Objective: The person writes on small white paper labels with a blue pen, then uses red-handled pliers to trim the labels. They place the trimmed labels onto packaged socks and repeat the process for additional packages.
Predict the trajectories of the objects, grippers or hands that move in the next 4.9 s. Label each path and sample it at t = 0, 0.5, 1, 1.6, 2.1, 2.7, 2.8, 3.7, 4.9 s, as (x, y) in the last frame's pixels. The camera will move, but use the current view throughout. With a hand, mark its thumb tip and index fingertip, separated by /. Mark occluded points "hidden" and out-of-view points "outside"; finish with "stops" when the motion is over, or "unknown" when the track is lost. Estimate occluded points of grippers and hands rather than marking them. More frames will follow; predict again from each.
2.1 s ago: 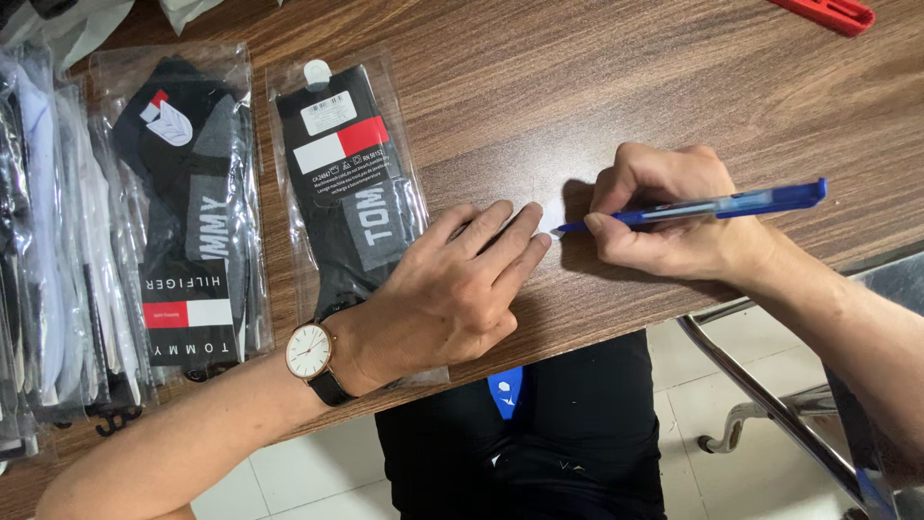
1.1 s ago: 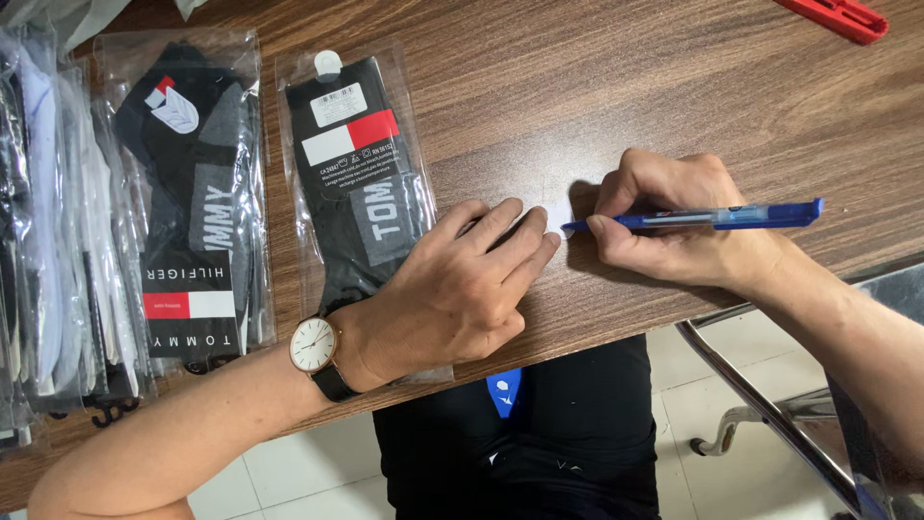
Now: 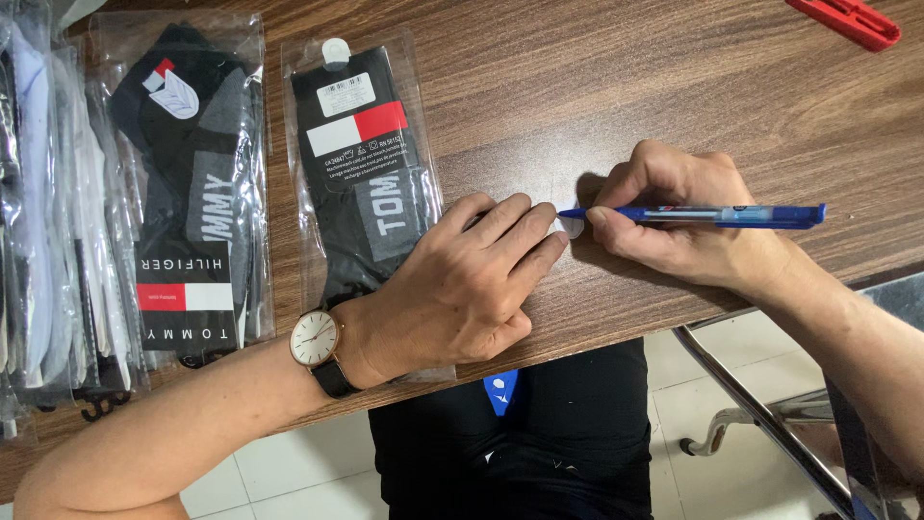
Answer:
blue ballpoint pen: (692, 215) (695, 215) (707, 213) (709, 210) (707, 211) (708, 202) (707, 202) (708, 210) (695, 218)
left hand: (512, 300)/(552, 235) (509, 307)/(554, 234) (515, 308)/(557, 237) (513, 301)/(557, 235) (512, 304)/(558, 233) (514, 302)/(559, 234) (511, 302)/(558, 233) (513, 302)/(557, 235) (529, 323)/(550, 237)
right hand: (595, 224)/(617, 214) (600, 221)/(623, 214) (607, 227)/(632, 218) (610, 221)/(634, 214) (606, 222)/(630, 215) (608, 199)/(639, 195) (608, 199)/(639, 195) (610, 218)/(633, 212) (599, 220)/(621, 211)

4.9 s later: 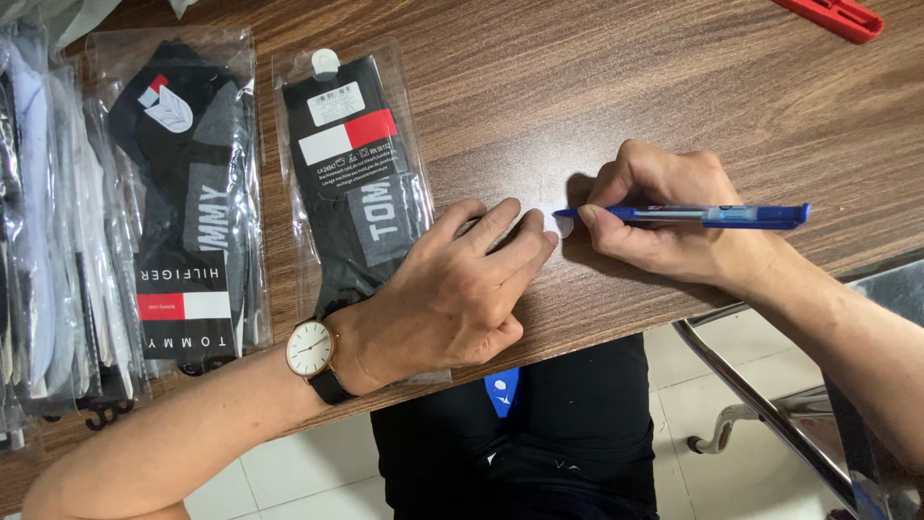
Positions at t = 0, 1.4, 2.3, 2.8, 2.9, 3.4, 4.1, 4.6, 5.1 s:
left hand: (521, 324)/(539, 238) (503, 305)/(540, 240) (505, 302)/(545, 236) (509, 309)/(543, 239) (510, 308)/(544, 239) (503, 307)/(539, 242) stops

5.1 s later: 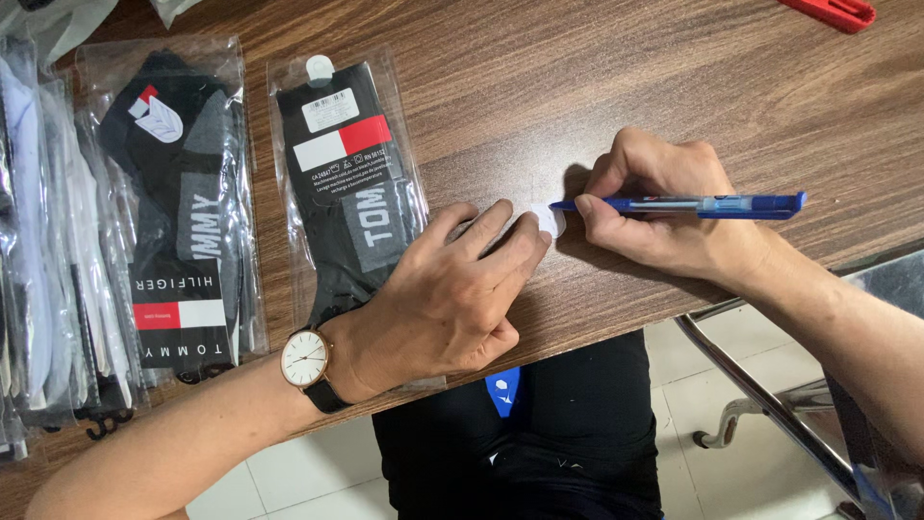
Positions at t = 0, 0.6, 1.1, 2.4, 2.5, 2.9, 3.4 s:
blue ballpoint pen: (677, 205) (700, 196) (692, 192) (690, 193) (690, 195) (688, 201) (704, 194)
right hand: (586, 208)/(609, 200) (605, 214)/(627, 209) (597, 221)/(621, 213) (594, 209)/(620, 203) (594, 213)/(621, 208) (593, 223)/(618, 217) (597, 216)/(622, 210)

